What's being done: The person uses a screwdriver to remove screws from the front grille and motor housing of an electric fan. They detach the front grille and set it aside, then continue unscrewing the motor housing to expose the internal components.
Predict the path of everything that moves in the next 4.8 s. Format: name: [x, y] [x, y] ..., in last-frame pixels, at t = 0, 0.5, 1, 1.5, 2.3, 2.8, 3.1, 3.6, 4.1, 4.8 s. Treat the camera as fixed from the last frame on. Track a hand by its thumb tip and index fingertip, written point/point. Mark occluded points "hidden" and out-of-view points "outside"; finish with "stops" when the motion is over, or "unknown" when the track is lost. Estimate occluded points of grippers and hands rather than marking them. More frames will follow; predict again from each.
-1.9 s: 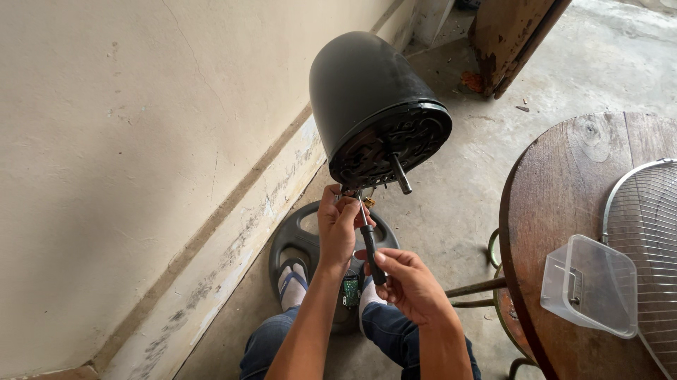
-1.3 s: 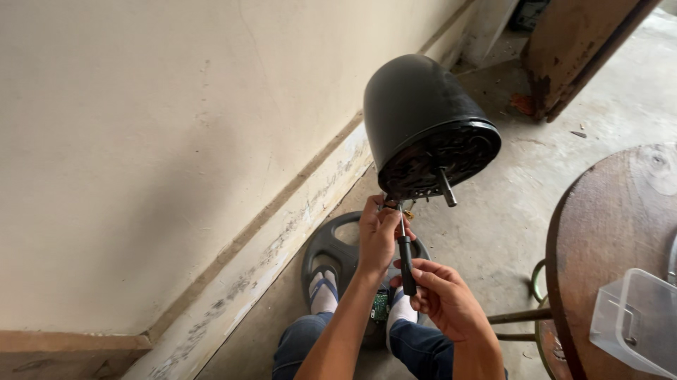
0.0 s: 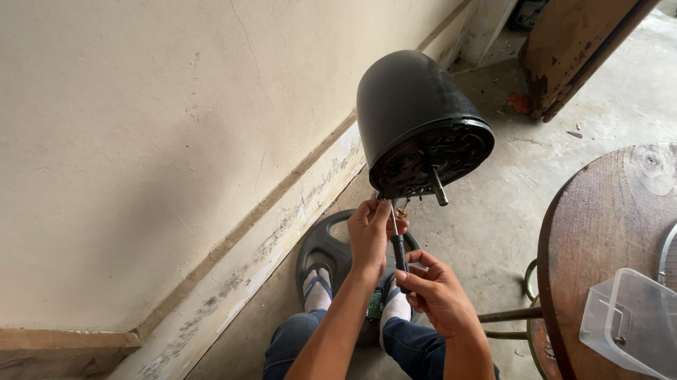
black-handled screwdriver: [399, 248] [397, 249] [396, 252] [401, 261] [419, 285] [436, 286] [499, 297] [528, 297] [522, 291] [507, 283]
small metal screw: hidden hidden hidden hidden [441, 245] [576, 322] [633, 361] outside [672, 344] outside
left hand: [386, 200]/[390, 207] [387, 199]/[392, 209] [380, 197]/[385, 205] [384, 202]/[390, 207] [436, 253]/[434, 244] [564, 329]/[556, 314] [614, 361]/[612, 349] outside [654, 356]/[644, 341] [582, 330]/[600, 320]
right hand: [398, 272]/[402, 264] [397, 273]/[401, 265] [398, 272]/[401, 267] [411, 279]/[401, 264] [429, 298]/[419, 290] [455, 307]/[440, 288] [519, 322]/[483, 299] [501, 300]/[506, 293] [506, 307]/[504, 299] [482, 281]/[483, 279]

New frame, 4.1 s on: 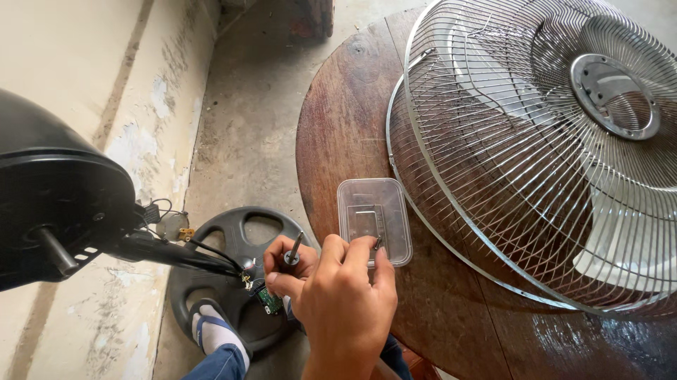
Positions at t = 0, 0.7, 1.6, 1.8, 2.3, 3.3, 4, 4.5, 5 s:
black-handled screwdriver: [291, 256] [287, 252] [233, 281] [207, 288] [183, 288] [169, 302] [170, 299] [161, 303] [156, 307]
small metal screw: [378, 243] [366, 255] hidden hidden hidden hidden hidden hidden hidden
left hand: [381, 256]/[369, 248] [300, 283]/[294, 271] [163, 301]/[157, 319] [156, 295]/[154, 281] [149, 282]/[158, 264] [125, 268]/[127, 247] [129, 272]/[131, 245] [103, 265]/[124, 256] [99, 253]/[127, 248]
right hand: [278, 283]/[281, 274] [261, 267]/[265, 263] [222, 306]/[217, 296] [204, 310]/[191, 291] [176, 306]/[188, 309] [159, 308]/[158, 310] [176, 287]/[159, 296] [169, 290]/[136, 298] [160, 292]/[133, 304]

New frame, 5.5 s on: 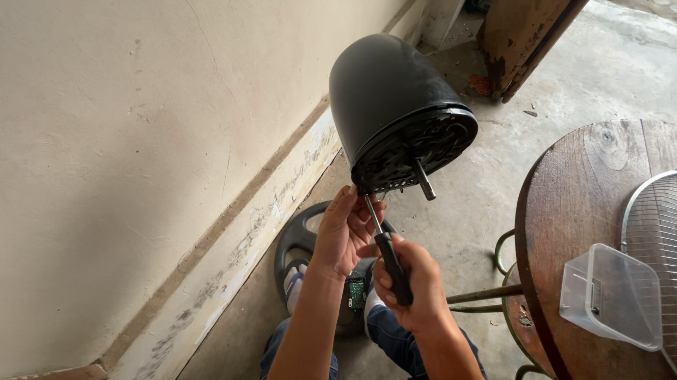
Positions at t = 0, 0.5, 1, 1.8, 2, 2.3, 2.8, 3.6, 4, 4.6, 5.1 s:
left hand: [350, 189]/[356, 198] [347, 189]/[354, 196] [347, 190]/[357, 196] [359, 204]/[368, 210] [358, 203]/[367, 208] [359, 201]/[364, 196] [350, 192]/[365, 190] [351, 194]/[363, 190] stops
right hand: [398, 237]/[365, 252] [391, 240]/[373, 251] [395, 241]/[374, 250] [410, 266]/[373, 270] [409, 268]/[378, 267] [410, 270]/[379, 269] [398, 273]/[370, 273] [399, 280]/[367, 277] [399, 278]/[369, 272] stops

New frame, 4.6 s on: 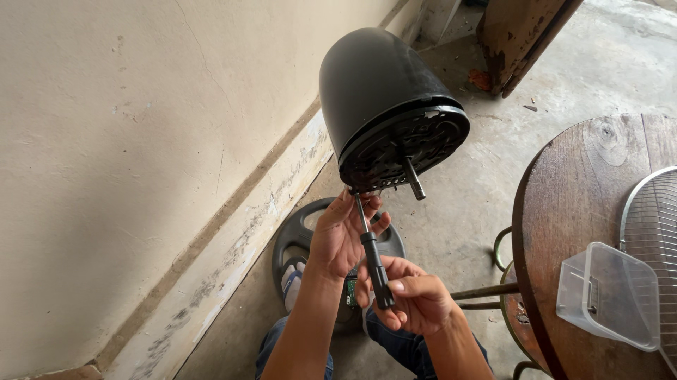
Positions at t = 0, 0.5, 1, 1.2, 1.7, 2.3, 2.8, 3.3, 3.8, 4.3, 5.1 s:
right hand: [396, 281]/[368, 278] [398, 280]/[367, 274] [399, 280]/[370, 282] [396, 289]/[357, 275] [402, 285]/[363, 277] [386, 292]/[351, 269] [393, 294]/[351, 271] [399, 292]/[355, 270] [402, 285]/[363, 269] [400, 282]/[377, 280] [395, 285]/[365, 272]

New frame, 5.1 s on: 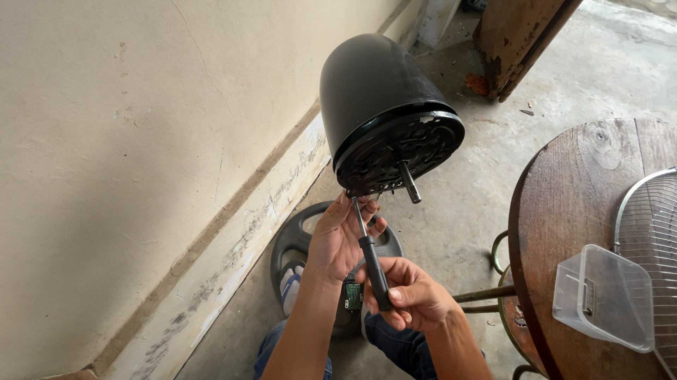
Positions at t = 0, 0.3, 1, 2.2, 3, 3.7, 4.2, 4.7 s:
right hand: [392, 289]/[363, 276] [396, 281]/[367, 272] [384, 293]/[356, 280] [390, 278]/[372, 278] [373, 252]/[359, 261] [369, 241]/[371, 248] [370, 241]/[369, 243] [363, 244]/[370, 235]

